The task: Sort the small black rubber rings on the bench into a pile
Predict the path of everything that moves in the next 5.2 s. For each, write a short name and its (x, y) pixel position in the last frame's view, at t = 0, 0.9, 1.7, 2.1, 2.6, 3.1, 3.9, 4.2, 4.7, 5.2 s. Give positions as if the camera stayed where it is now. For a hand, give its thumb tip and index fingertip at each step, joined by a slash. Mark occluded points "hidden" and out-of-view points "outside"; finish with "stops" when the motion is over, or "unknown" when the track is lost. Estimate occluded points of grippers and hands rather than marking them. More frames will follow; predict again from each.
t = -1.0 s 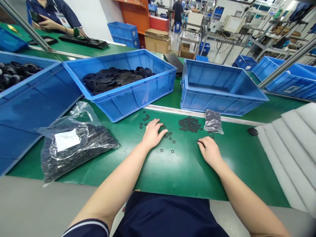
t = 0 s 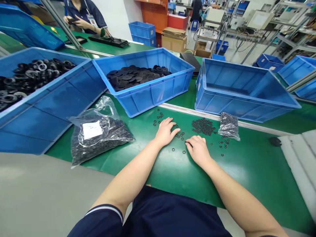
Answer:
left hand: (179, 130)/(176, 124) (179, 130)/(176, 125) (179, 130)/(178, 125) (178, 134)/(184, 133) (181, 136)/(184, 134) (183, 138)/(185, 136) (183, 132)/(183, 132) (176, 129)/(176, 127) (178, 130)/(177, 129) (178, 130)/(178, 129)
right hand: (187, 143)/(186, 144) (203, 137)/(201, 137) (185, 134)/(183, 136) (183, 139)/(181, 141) (183, 144)/(181, 142) (200, 141)/(200, 141) (202, 138)/(200, 139) (199, 139)/(197, 140) (190, 140)/(188, 141) (187, 142)/(186, 142)

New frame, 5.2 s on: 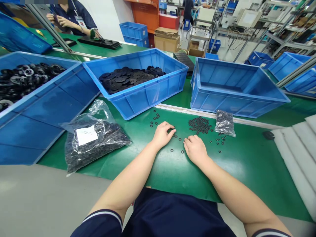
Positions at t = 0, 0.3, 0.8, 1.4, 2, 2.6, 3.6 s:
left hand: (175, 130)/(174, 129) (175, 131)/(175, 130) (176, 138)/(176, 137) (175, 132)/(174, 133) (159, 123)/(153, 117) (171, 134)/(173, 133) (169, 129)/(170, 125)
right hand: (184, 141)/(184, 141) (184, 145)/(184, 140) (198, 136)/(196, 135) (195, 137)/(193, 139) (194, 137)/(193, 138) (192, 136)/(192, 138) (180, 139)/(178, 140)

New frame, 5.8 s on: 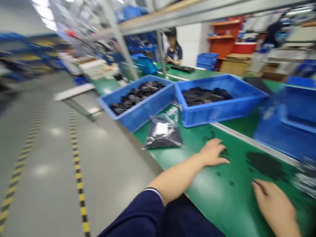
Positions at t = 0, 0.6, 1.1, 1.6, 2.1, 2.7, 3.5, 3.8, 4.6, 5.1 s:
small black rubber ring: (231, 183) (232, 182) (229, 184) (296, 217) hidden hidden hidden hidden hidden hidden
left hand: (231, 166)/(227, 151) (228, 161)/(225, 148) (228, 160)/(225, 148) (227, 160)/(225, 149) (230, 160)/(230, 159) (225, 150)/(225, 149) (233, 160)/(235, 155) (241, 173)/(244, 165) (244, 183)/(248, 173) (230, 157)/(229, 153)
right hand: (241, 172)/(240, 172) (238, 185)/(235, 185) (234, 184)/(231, 184) (297, 214)/(296, 213) (259, 193)/(254, 189) (240, 169)/(236, 168) (249, 182)/(246, 184) (291, 199)/(288, 195) (282, 199)/(275, 198) (284, 199)/(281, 200)

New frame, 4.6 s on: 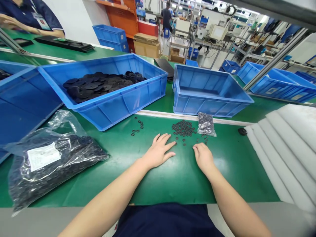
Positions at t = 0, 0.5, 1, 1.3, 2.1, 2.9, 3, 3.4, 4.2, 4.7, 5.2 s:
left hand: (174, 153)/(175, 143) (160, 139)/(159, 134) (162, 142)/(162, 136) (162, 142)/(161, 135) (163, 144)/(164, 137) (175, 154)/(176, 140) (168, 146)/(167, 135) (159, 140)/(161, 137) (157, 136)/(155, 139) stops
right hand: (195, 146)/(193, 148) (195, 146)/(195, 146) (176, 144)/(175, 145) (175, 144)/(175, 144) (197, 140)/(196, 140) (201, 140)/(199, 140) (202, 141)/(199, 140) (199, 141)/(198, 141) (168, 138)/(166, 140) (166, 141)/(166, 140) (191, 137)/(190, 135)

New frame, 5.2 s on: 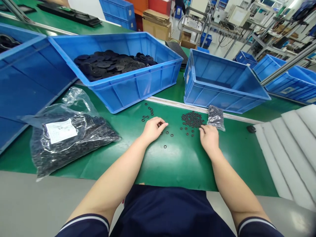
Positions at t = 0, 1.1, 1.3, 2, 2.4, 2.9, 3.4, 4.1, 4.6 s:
left hand: (167, 124)/(164, 126) (166, 124)/(165, 127) (167, 124)/(165, 126) (167, 125)/(164, 127) (167, 124)/(165, 126) (173, 139)/(172, 137) (186, 137)/(180, 121) (186, 148)/(183, 129) (163, 122)/(155, 110)
right hand: (201, 129)/(199, 127) (172, 135)/(170, 136) (171, 136)/(169, 137) (183, 128)/(182, 130) (212, 134)/(218, 133) (202, 140)/(201, 141) (203, 142)/(201, 143) (208, 140)/(206, 141) (183, 136)/(181, 136)

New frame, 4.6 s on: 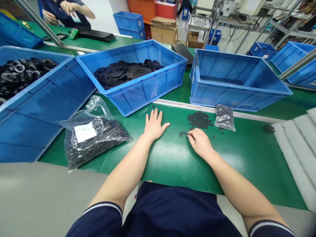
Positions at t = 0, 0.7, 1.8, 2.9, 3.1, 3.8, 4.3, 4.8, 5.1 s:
bunch of small black rubber rings: hidden hidden (164, 120) hidden hidden (190, 144) stops
left hand: (169, 123)/(161, 112) (172, 130)/(166, 116) (163, 124)/(164, 117) (185, 175)/(183, 146) (202, 173)/(200, 144) (174, 124)/(169, 115) (173, 123)/(166, 113) (174, 124)/(168, 113) (199, 163)/(199, 143)
right hand: (189, 136)/(187, 136) (187, 133)/(185, 133) (208, 139)/(207, 141) (212, 133)/(210, 133) (212, 134)/(211, 134) (200, 145)/(195, 141) (204, 143)/(196, 133) (218, 136)/(216, 135) (217, 135)/(217, 133)

